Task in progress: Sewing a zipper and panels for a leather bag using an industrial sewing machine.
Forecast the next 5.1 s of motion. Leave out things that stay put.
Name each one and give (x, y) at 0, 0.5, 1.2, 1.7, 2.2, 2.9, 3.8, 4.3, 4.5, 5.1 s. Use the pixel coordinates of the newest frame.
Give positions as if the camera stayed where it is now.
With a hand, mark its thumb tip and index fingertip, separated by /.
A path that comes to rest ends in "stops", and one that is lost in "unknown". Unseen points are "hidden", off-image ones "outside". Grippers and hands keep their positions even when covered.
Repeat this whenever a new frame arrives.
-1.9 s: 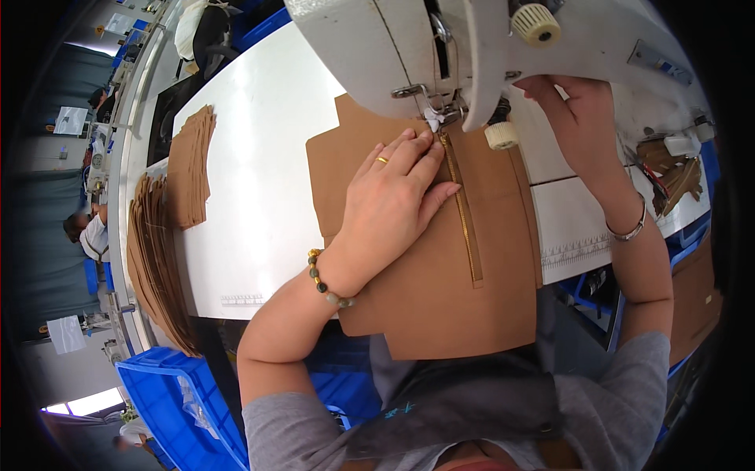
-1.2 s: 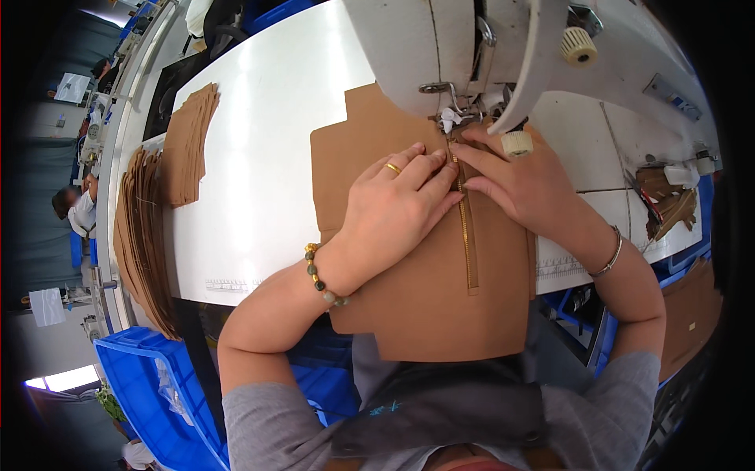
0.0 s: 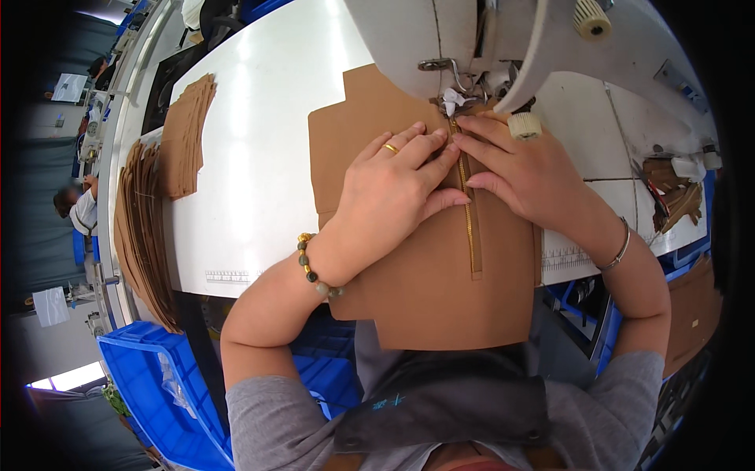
brown leather panel with zipper: (427, 212) (428, 210) (429, 203) (426, 199) (425, 194) (421, 186) (425, 192) stops
left hand: (457, 199)/(453, 148) (456, 197)/(447, 148) (456, 193)/(446, 142) (449, 186)/(441, 137) (450, 193)/(439, 133) (428, 241)/(404, 268) (441, 298)/(468, 255) (451, 297)/(468, 258) (454, 299)/(470, 258) (472, 348)/(465, 261)
right hand: (474, 186)/(464, 140) (469, 182)/(460, 136) (468, 180)/(456, 127) (466, 179)/(455, 125) (476, 152)/(468, 119) (494, 275)/(493, 262) (483, 289)/(472, 265) (489, 293)/(475, 273) (488, 294)/(475, 276) (530, 307)/(546, 281)

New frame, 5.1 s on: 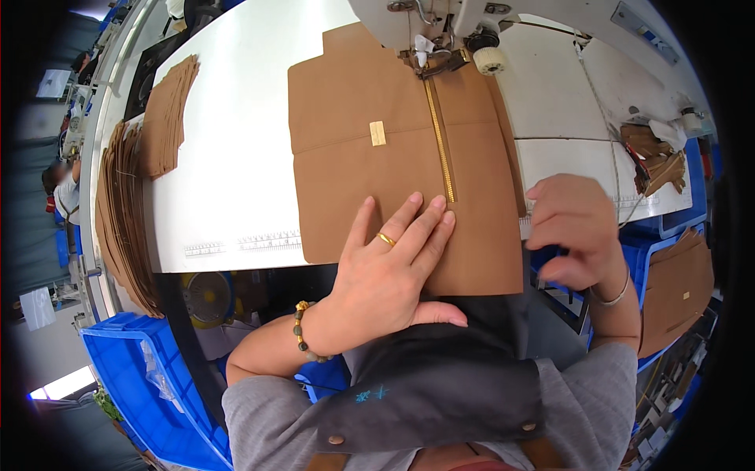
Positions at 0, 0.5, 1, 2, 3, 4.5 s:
brown leather panel with zipper: (406, 153) (404, 154) (402, 152) (400, 132) (397, 110) (390, 85)
left hand: (459, 310)/(446, 218) (434, 228)/(439, 185) (441, 228)/(425, 146) (438, 193)/(422, 107) (434, 163)/(415, 94) (435, 153)/(422, 105)
right hand: (517, 258)/(531, 231) (465, 248)/(457, 216) (451, 189)/(441, 132) (453, 175)/(443, 116) (456, 161)/(444, 119) (456, 162)/(437, 105)

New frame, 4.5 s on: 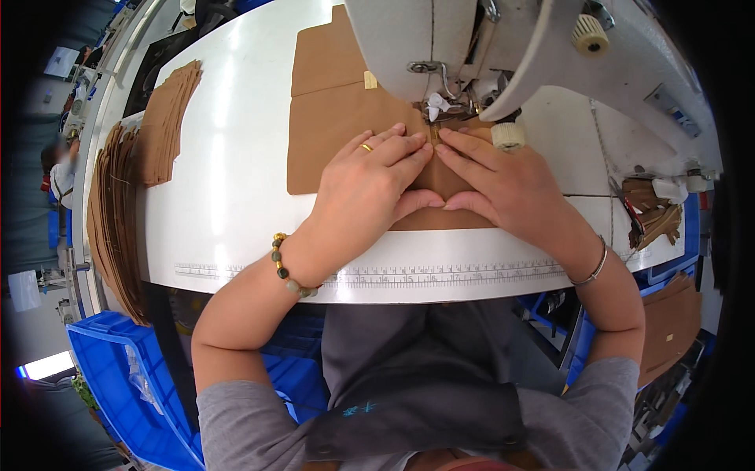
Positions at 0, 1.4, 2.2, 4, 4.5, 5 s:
brown leather panel with zipper: (395, 124) (389, 112) (387, 110) (475, 130) (478, 128) (490, 128)
left hand: (433, 199)/(426, 149) (435, 194)/(428, 145) (434, 188)/(425, 137) (444, 183)/(441, 161) (440, 187)/(460, 151) (446, 152)/(465, 123)
right hand: (453, 208)/(442, 150) (495, 138)/(473, 117) (452, 177)/(450, 138) unknown

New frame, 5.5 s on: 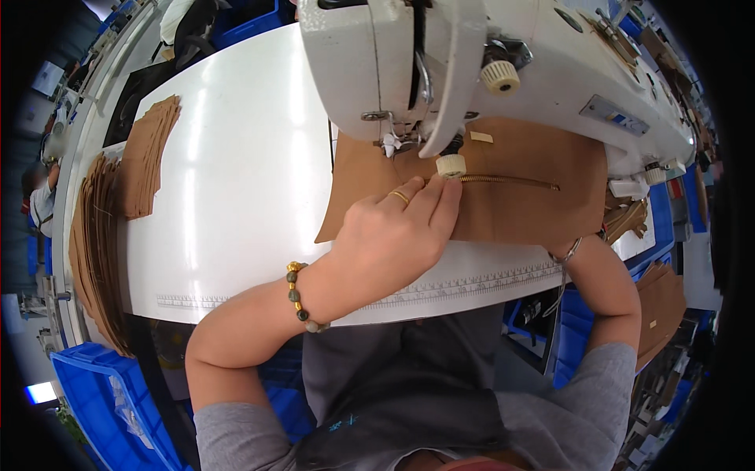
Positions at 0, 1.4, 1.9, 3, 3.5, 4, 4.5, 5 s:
brown leather panel with zipper: (472, 179) (420, 168) (416, 160) (425, 176) (424, 160) (425, 159) (421, 157) (422, 153)
left hand: (419, 214)/(445, 176) (355, 268)/(362, 236) (366, 144)/(366, 113) (378, 224)/(380, 183) (393, 206)/(393, 168) (399, 201)/(395, 164) (399, 198)/(392, 166) (405, 200)/(395, 167)
right hand: (473, 214)/(468, 194) (432, 209)/(418, 181) (433, 204)/(425, 180) (435, 264)/(424, 183) (447, 240)/(431, 161) unknown

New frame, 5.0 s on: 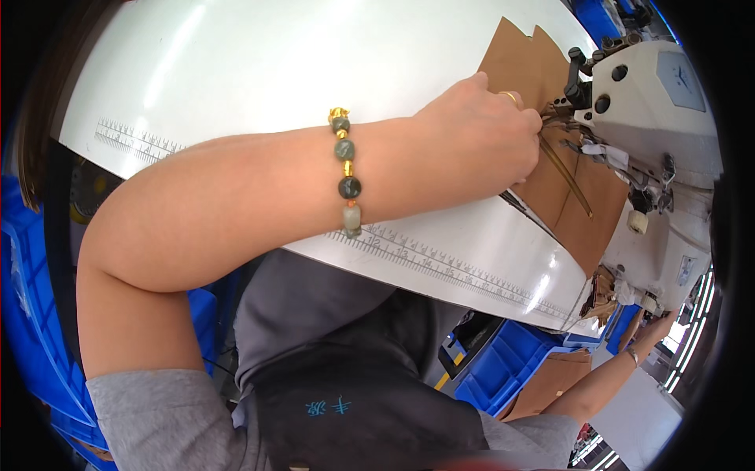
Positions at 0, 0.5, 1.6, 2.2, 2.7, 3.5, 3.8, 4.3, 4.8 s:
brown leather panel with zipper: (554, 153) (556, 152) (546, 172) (566, 167) (567, 177) (551, 172) (549, 173) (566, 179) (561, 187)
left hand: (506, 176)/(514, 139) (508, 175)/(510, 142) (462, 143)/(491, 114) (464, 138)/(493, 111) (467, 143)/(496, 115) (465, 144)/(494, 117) (463, 148)/(483, 124) (484, 165)/(509, 139) (477, 168)/(508, 134)
right hand: (676, 307)/(671, 301) (676, 305)/(672, 300) (648, 313)/(648, 306) (578, 227)/(585, 216) (582, 236)/(591, 232) (494, 162)/(496, 159) (489, 164)/(497, 149) (521, 185)/(521, 144) (514, 176)/(523, 150)

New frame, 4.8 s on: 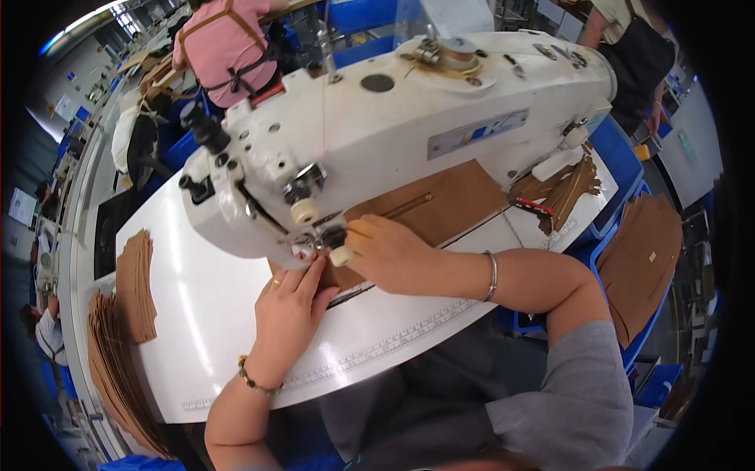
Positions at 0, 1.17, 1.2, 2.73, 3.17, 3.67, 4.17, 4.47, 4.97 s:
brown leather panel with zipper: (395, 218) (386, 208) (385, 208) (372, 224) (371, 226) (370, 222) stops
left hand: (332, 290)/(322, 258) (315, 289)/(312, 258) (314, 290)/(311, 258) (332, 282)/(327, 258) (333, 281)/(327, 257) (333, 278)/(327, 256) (331, 275)/(325, 252) stops
right hand: (356, 264)/(340, 249) (340, 266)/(323, 244) (339, 266)/(323, 243) (364, 258)/(340, 242) (367, 253)/(337, 237) (365, 251)/(337, 236) (364, 244)/(340, 235) stops

